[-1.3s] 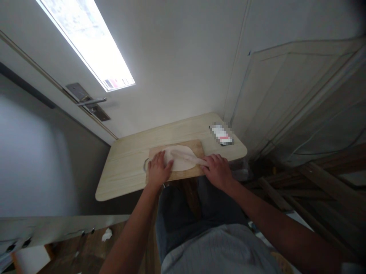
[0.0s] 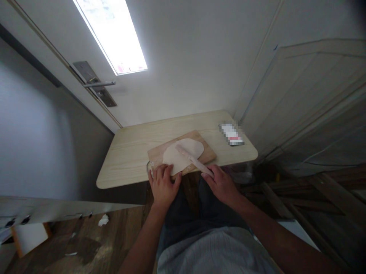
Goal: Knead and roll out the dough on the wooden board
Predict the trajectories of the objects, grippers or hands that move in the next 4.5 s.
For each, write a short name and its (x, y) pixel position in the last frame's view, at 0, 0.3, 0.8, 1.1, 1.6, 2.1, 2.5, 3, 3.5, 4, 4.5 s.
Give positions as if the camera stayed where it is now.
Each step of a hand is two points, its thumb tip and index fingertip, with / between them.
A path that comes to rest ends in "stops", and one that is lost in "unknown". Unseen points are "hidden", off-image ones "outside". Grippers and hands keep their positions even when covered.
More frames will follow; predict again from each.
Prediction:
wooden rolling pin: (193, 160) (192, 166) (194, 170) (196, 170) (201, 168) (198, 167) (192, 168) (195, 169) (199, 169) (202, 170) (196, 165)
left hand: (179, 174)/(173, 167) (176, 165)/(172, 160) (187, 148)/(188, 141) (191, 146)/(192, 140) (202, 141)/(202, 135) (198, 134)/(198, 134) (192, 140)/(192, 136) (201, 139)/(201, 135) (210, 137)/(208, 132) (212, 136)/(210, 132) (194, 135)/(195, 131)
right hand: (204, 173)/(205, 171) (204, 180)/(204, 178) (203, 185)/(205, 183) (203, 187)/(206, 185) (206, 185)/(211, 187) (202, 184)/(209, 189) (193, 187)/(198, 191) (197, 188)/(204, 192) (200, 187)/(203, 191) (203, 185)/(205, 191) (198, 181)/(203, 187)

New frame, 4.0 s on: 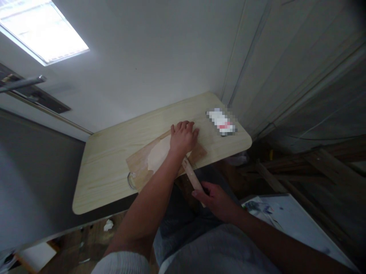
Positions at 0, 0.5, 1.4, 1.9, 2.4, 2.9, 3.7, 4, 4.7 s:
wooden rolling pin: (190, 173) (183, 169) (190, 170) (194, 169) (196, 168) (198, 169) (201, 166) (201, 163) (188, 129)
left hand: (198, 130)/(195, 124) (176, 132)/(178, 127) (191, 132)/(192, 126) (198, 130)/(198, 125) (202, 130)/(202, 125) (206, 129)/(204, 125) (212, 127)/(209, 128) (207, 122)/(207, 122) (159, 159)/(150, 152)
right hand: (193, 192)/(197, 196) (187, 189)/(194, 195) (190, 187)/(195, 192) (193, 186)/(197, 190) (195, 185)/(198, 190) (197, 184)/(202, 190) (201, 180)/(205, 186) (201, 176)/(206, 183) (194, 144)/(198, 148)

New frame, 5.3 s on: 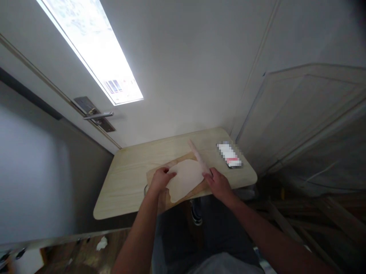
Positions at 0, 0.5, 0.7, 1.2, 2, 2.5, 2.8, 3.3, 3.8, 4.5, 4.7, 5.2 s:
wooden rolling pin: (199, 158) (199, 160) (199, 161) (194, 181) (199, 181) (200, 179) (202, 178) (201, 172) (206, 166) (206, 165) (207, 165) (207, 174)
flattened sheet of dough: (185, 178) (170, 180) (171, 179) (172, 179) (172, 177) (171, 176) (172, 175) (173, 175) (173, 178) (180, 181) (183, 178) (183, 179)
left hand: (174, 173)/(172, 173) (157, 178)/(158, 179) (157, 176)/(159, 175) (162, 169)/(163, 165) (193, 158)/(192, 155) (195, 155)/(191, 156) (197, 152)/(192, 154) (197, 145)/(193, 150) (183, 165)/(187, 162) (192, 169)/(193, 169) (198, 172)/(201, 172) (188, 175)/(184, 165)
right hand: (205, 173)/(207, 177) (205, 174)/(208, 178) (205, 175)/(208, 179) (207, 192)/(208, 191) (210, 192)/(217, 193) (211, 189)/(219, 192) (211, 186)/(220, 190) (211, 180)/(219, 186) (215, 176)/(221, 183) (215, 176)/(220, 183) (215, 176)/(221, 183) (220, 186)/(228, 194)

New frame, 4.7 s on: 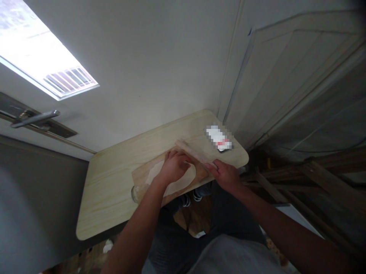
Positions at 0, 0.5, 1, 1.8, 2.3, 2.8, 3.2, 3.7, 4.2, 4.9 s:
wooden rolling pin: (196, 155) (198, 165) (199, 179) (202, 178) (202, 178) (202, 175) (203, 173) (202, 170) (201, 175) (199, 182)
left hand: (188, 165)/(191, 164) (178, 171)/(171, 160) (172, 165)/(175, 160) (191, 159)/(188, 151) (191, 157)/(187, 150) (191, 154)/(186, 147) (190, 151)/(186, 151) (192, 146)/(187, 147) (184, 151)/(183, 152) (189, 161)/(183, 151)
right hand: (206, 165)/(214, 171) (213, 176)/(221, 182) (216, 185)/(221, 188) (216, 180)/(224, 183) (215, 180)/(219, 177) (210, 180)/(219, 177) (211, 176)/(219, 175) (211, 170)/(220, 172) (209, 181)/(216, 184) (211, 189)/(218, 189)

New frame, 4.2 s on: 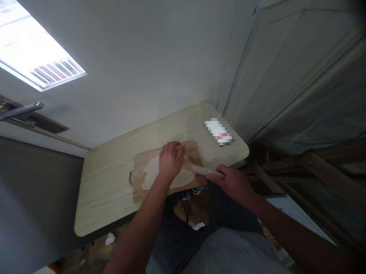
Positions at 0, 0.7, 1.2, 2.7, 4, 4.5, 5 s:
wooden rolling pin: (200, 170) (198, 176) (199, 175) (198, 169) (199, 164) stops
left hand: (183, 145)/(181, 146) (188, 155)/(181, 145) (188, 153)/(182, 144) (184, 145)/(181, 145) (186, 138)/(182, 142) (186, 137)/(183, 141) (187, 135)/(184, 140)
right hand: (209, 176)/(216, 178) (211, 183)/(217, 183) (209, 182)/(218, 183) (209, 175)/(216, 173) (208, 168)/(218, 168) (208, 166)/(218, 167) (209, 164)/(219, 166)

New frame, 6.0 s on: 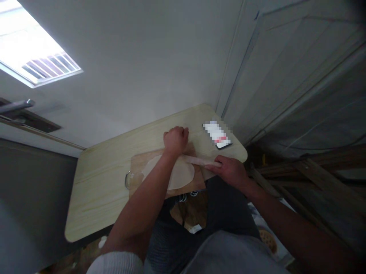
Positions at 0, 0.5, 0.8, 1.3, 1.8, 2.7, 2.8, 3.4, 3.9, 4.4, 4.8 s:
wooden rolling pin: (198, 161) (199, 154) (199, 156) (199, 156) (199, 154) (188, 183) (188, 183) (190, 179) (190, 175) (191, 172) (192, 172)
flattened sheet of dough: (167, 172) (166, 172) (166, 173) (164, 172) (170, 173) (173, 178) (173, 178) stops
left hand: (185, 129)/(182, 136) (190, 175)/(180, 161) (192, 178)/(182, 164) (186, 176)/(188, 167) (182, 192)/(192, 183) (164, 169)/(163, 161) (168, 164)/(167, 156) (177, 155)/(178, 148) (178, 150)/(178, 150) (177, 145)/(176, 148) (178, 143)/(176, 147)
right hand: (207, 165)/(217, 168) (210, 163)/(218, 169) (209, 163)/(218, 169) (209, 164)/(217, 169) (210, 163)/(218, 169) (200, 190)/(209, 192) (200, 190)/(209, 191) (201, 188)/(210, 188) (201, 185)/(211, 185) (200, 182)/(212, 183) (200, 180)/(212, 182)

